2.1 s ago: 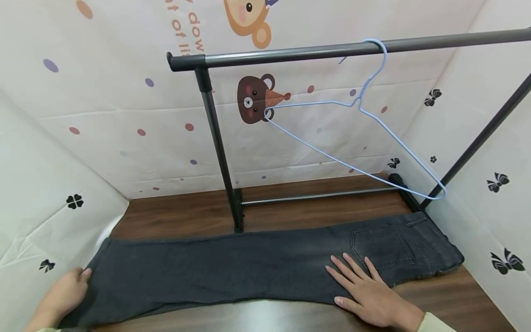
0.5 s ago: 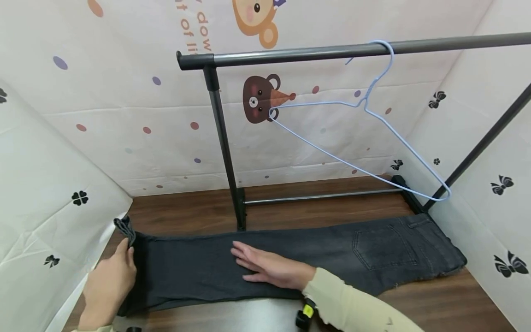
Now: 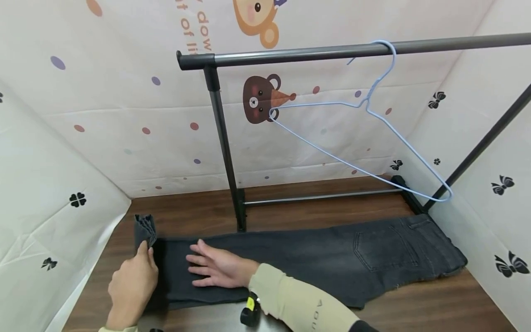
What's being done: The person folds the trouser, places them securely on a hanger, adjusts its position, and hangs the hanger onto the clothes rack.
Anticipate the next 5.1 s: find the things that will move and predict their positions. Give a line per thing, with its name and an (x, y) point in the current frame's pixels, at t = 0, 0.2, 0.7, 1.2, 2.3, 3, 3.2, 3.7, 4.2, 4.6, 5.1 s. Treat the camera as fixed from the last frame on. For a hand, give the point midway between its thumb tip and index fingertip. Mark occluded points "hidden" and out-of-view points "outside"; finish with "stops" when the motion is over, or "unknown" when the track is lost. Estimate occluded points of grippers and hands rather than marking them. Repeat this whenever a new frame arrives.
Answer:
dark grey jeans: (282, 253) (286, 253) (292, 257) (295, 257) (294, 256) (294, 257) (290, 257) (291, 256) (293, 255) (298, 251) (302, 248)
left hand: (144, 249) (151, 252) (171, 264) (179, 266) (161, 243) (146, 240) (140, 241) unknown
right hand: (193, 247) (177, 255) (164, 262) (183, 255) (176, 252) (147, 259) (145, 258) (168, 244) (188, 238) (198, 235) (213, 231)

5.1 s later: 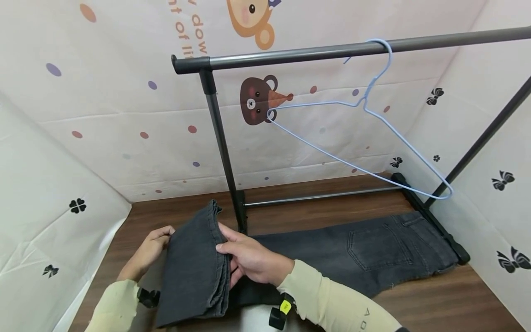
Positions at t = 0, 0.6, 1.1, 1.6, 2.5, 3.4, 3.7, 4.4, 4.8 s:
dark grey jeans: (303, 248) (307, 246) (314, 246) (320, 245) (251, 266) (258, 265) (263, 264) (274, 265) (278, 265)
left hand: (170, 242) (176, 239) (184, 236) (185, 238) (190, 239) (198, 237) (199, 238) (200, 245) (205, 244)
right hand: (213, 234) (225, 233) (232, 233) (240, 232) (254, 230) (266, 231) (271, 231) (284, 235) (288, 235)

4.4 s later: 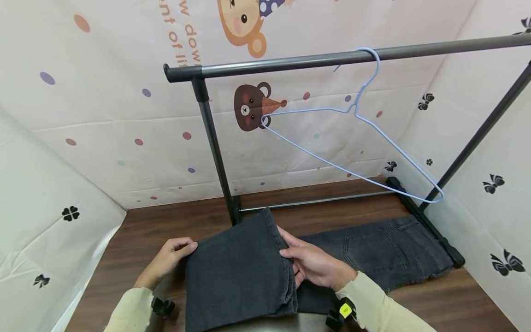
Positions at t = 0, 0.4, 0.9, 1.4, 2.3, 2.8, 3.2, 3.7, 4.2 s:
dark grey jeans: (270, 271) (273, 270) (279, 269) (282, 268) (292, 269) (297, 269) (299, 269) (298, 271) (303, 271)
left hand: (195, 252) (200, 251) (196, 252) (198, 249) (215, 249) (219, 245) (219, 250) (215, 250) (209, 266)
right hand: (279, 240) (283, 240) (289, 242) (293, 243) (303, 247) (307, 246) (309, 246) (308, 253) (314, 273)

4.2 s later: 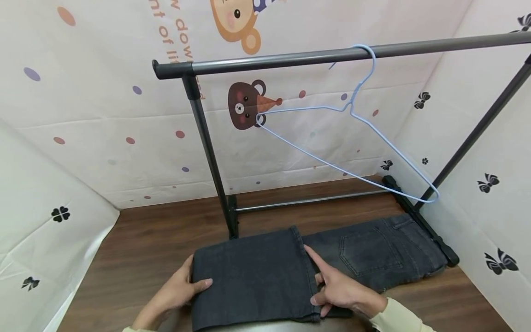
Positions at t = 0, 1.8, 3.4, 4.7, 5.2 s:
dark grey jeans: (299, 271) (303, 273) (292, 263) (294, 269) (287, 270)
left hand: (204, 267) (200, 291) unknown
right hand: (309, 273) (344, 310) (298, 287) unknown

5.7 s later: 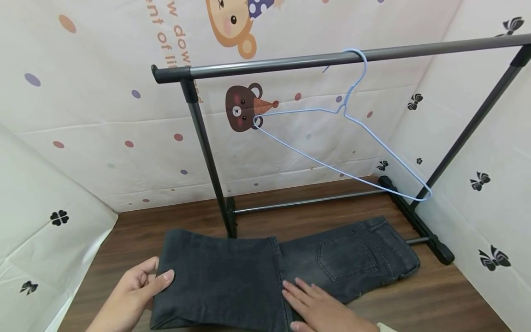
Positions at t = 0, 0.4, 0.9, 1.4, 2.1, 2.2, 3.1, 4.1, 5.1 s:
dark grey jeans: (280, 270) (276, 275) (273, 276) (272, 277) (270, 271) (271, 271) (275, 267) (277, 290) (296, 279)
left hand: (168, 280) (162, 276) (161, 271) (160, 267) (170, 261) (170, 260) (190, 252) (242, 238) (277, 233)
right hand: (289, 312) (328, 300) (344, 292) (340, 302) (275, 307) (271, 309) (263, 301) (260, 240) (269, 222)

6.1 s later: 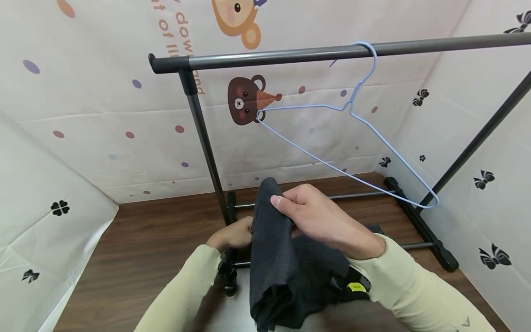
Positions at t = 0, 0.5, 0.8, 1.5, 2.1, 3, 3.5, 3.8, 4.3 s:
dark grey jeans: (295, 269) (298, 267) (299, 266) (303, 263) (306, 260) (311, 259) (313, 259) (316, 259) (318, 259)
right hand: (272, 215) (282, 211) (287, 211) (302, 212) (310, 212) (330, 213) (333, 213) (336, 213) (340, 213)

